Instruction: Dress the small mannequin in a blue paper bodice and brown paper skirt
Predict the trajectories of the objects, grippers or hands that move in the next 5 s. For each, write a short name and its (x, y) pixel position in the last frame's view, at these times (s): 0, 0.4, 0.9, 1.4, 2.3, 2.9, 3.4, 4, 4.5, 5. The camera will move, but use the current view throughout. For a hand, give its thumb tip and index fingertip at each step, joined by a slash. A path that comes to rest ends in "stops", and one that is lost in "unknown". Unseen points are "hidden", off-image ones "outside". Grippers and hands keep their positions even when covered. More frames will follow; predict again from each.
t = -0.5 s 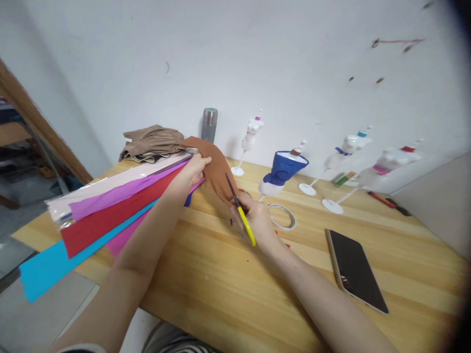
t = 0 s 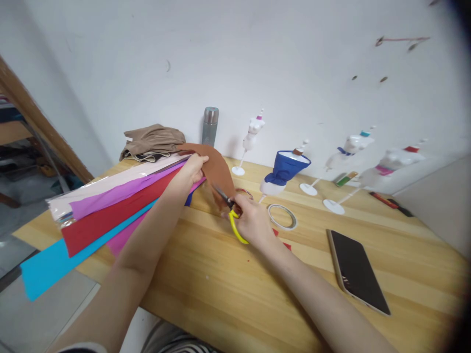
scissors with red and yellow handles: (233, 210) (232, 214) (229, 218) (227, 232) (261, 209) (260, 202) stops
long brown paper sheet: (215, 169) (218, 174) (217, 171) (226, 177) (218, 180) (223, 178) (231, 171) (228, 174) (232, 171) (231, 171)
right hand: (226, 211)/(229, 208) (234, 211)/(229, 211) (233, 215)/(226, 214) (215, 227)/(217, 234) (251, 204)/(249, 220) (252, 197)/(246, 211) (255, 192)/(246, 206) (255, 190)/(244, 204) (259, 188)/(241, 199) (257, 189)/(239, 200)

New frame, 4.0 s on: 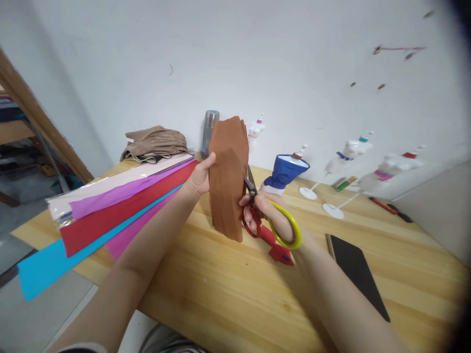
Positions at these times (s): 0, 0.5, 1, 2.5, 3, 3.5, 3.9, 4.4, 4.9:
long brown paper sheet: (228, 176) (232, 173) (231, 173) (233, 171) stops
left hand: (221, 152)/(234, 158) (228, 151)/(233, 149) (231, 151)/(236, 152) (230, 153)/(237, 155) (234, 154)/(240, 156) (230, 153)/(240, 155) unknown
right hand: (254, 193)/(243, 207) (258, 191)/(241, 202) (256, 192)/(238, 203) (259, 189)/(241, 200) (263, 187)/(244, 199) (262, 187)/(243, 199) (263, 188)/(242, 201) (260, 186)/(244, 202) (265, 185)/(243, 199)

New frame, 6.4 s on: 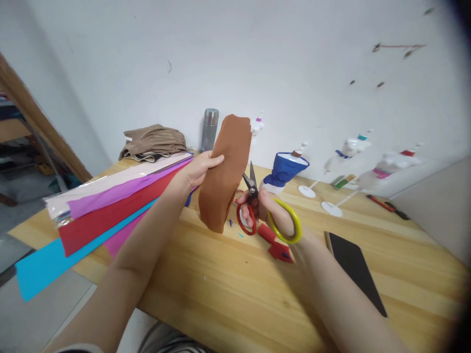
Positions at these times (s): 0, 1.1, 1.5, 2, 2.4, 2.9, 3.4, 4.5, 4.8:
scissors with red and yellow handles: (258, 201) (253, 216) (253, 213) (253, 213) (255, 213) (257, 213) (258, 214) (259, 210) (258, 210)
long brown paper sheet: (227, 173) (216, 192) (216, 196) (216, 196) (217, 195) (218, 192) (220, 191) (224, 184) (223, 186)
left hand: (227, 158)/(232, 158) (232, 176)/(236, 177) (232, 177)/(236, 177) (233, 179)/(237, 178) (231, 177)/(235, 178) (231, 177)/(236, 177) (231, 179)/(237, 181) (231, 173)/(239, 172) (234, 174)/(240, 174)
right hand: (260, 188)/(241, 203) (241, 222)/(241, 229) (242, 218)/(241, 226) (242, 218)/(240, 225) (246, 218)/(240, 223) (252, 218)/(242, 222) (252, 217)/(243, 224) (252, 211)/(243, 214) (249, 213)/(244, 216)

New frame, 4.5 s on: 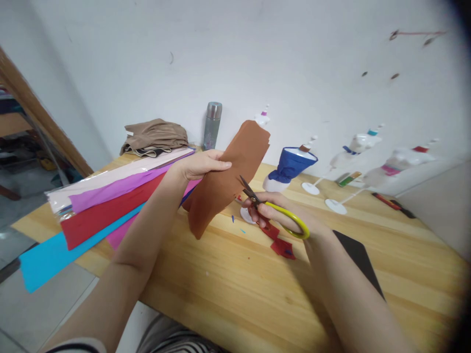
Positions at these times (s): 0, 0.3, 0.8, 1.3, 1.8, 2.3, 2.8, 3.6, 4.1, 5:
long brown paper sheet: (227, 179) (226, 181) (226, 181) (226, 179) (227, 186) (228, 187) (228, 187) (226, 194) stops
left hand: (235, 167)/(243, 167) (238, 168)/(244, 169) (236, 167)/(242, 168) (236, 168)/(242, 168) (242, 174)/(246, 174) (246, 173)/(248, 177) (245, 167)/(247, 174) (245, 170)/(246, 178) (248, 176)/(247, 182) (247, 175)/(249, 183)
right hand: (256, 207)/(246, 210) (254, 208)/(247, 212) (248, 208)/(249, 211) (248, 209)/(248, 211) (250, 210)/(257, 219) (248, 209)/(249, 215) (245, 212)/(251, 213) (248, 207)/(259, 219) (248, 212)/(261, 220) (244, 213)/(261, 218)

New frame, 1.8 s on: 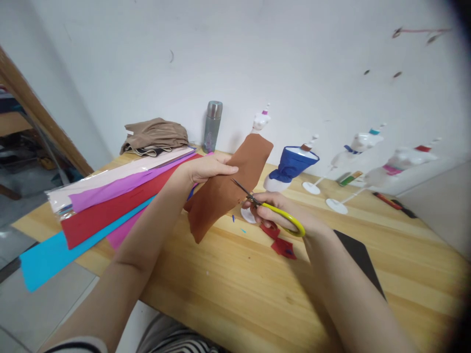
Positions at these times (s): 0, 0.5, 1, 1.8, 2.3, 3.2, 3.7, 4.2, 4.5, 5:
long brown paper sheet: (227, 186) (229, 187) (229, 187) (227, 194) (229, 197) (229, 196) hidden hidden hidden (233, 199)
right hand: (251, 210)/(258, 219) (249, 209)/(250, 215) (245, 212)/(251, 213) (249, 207)/(260, 219) stops

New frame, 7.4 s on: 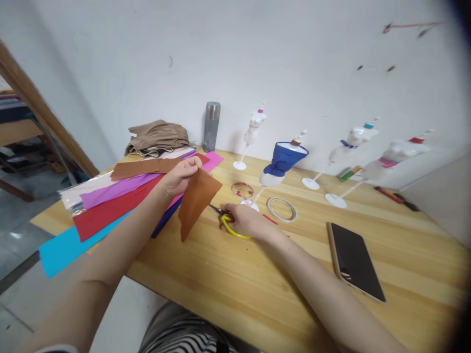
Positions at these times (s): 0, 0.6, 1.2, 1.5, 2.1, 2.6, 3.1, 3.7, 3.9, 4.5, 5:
scissors with red and yellow handles: (226, 218) (203, 213) (199, 210) stops
short rectangular brown paper piece: (197, 200) (243, 182) (223, 226) (226, 243) (219, 268) (218, 264) (239, 280) stops
thin white tape roll: (282, 209) (282, 209) (282, 209) (282, 209) (282, 209) (282, 208) (292, 199) (274, 208) (283, 210) (298, 200) (301, 197)
plain red paper scrap: (268, 223) (268, 223) (268, 223) (277, 222) (276, 222) (276, 222) (284, 201) (270, 223) (267, 227) (289, 240) (302, 230)
red paper scrap with blue spot: (279, 240) (279, 240) (287, 237) (291, 236) stops
left hand: (204, 165)/(197, 168) (216, 141)/(224, 135) (234, 187)/(236, 188) (242, 209)/(245, 211) (234, 226)/(243, 227) (237, 231)/(247, 234) (240, 223)/(247, 226) (267, 222)/(256, 228) (263, 226)/(252, 230) (283, 238)/(276, 239) (294, 233)/(292, 237)
right hand: (224, 224)/(223, 219) (209, 218)/(200, 210) (255, 237)/(243, 231) (292, 226)/(280, 220) (297, 238)/(291, 239) (288, 219)/(292, 224) (289, 201)/(296, 208) (273, 218)/(285, 222) (285, 204)/(294, 214) (300, 193)/(308, 203) (304, 191)/(313, 200)

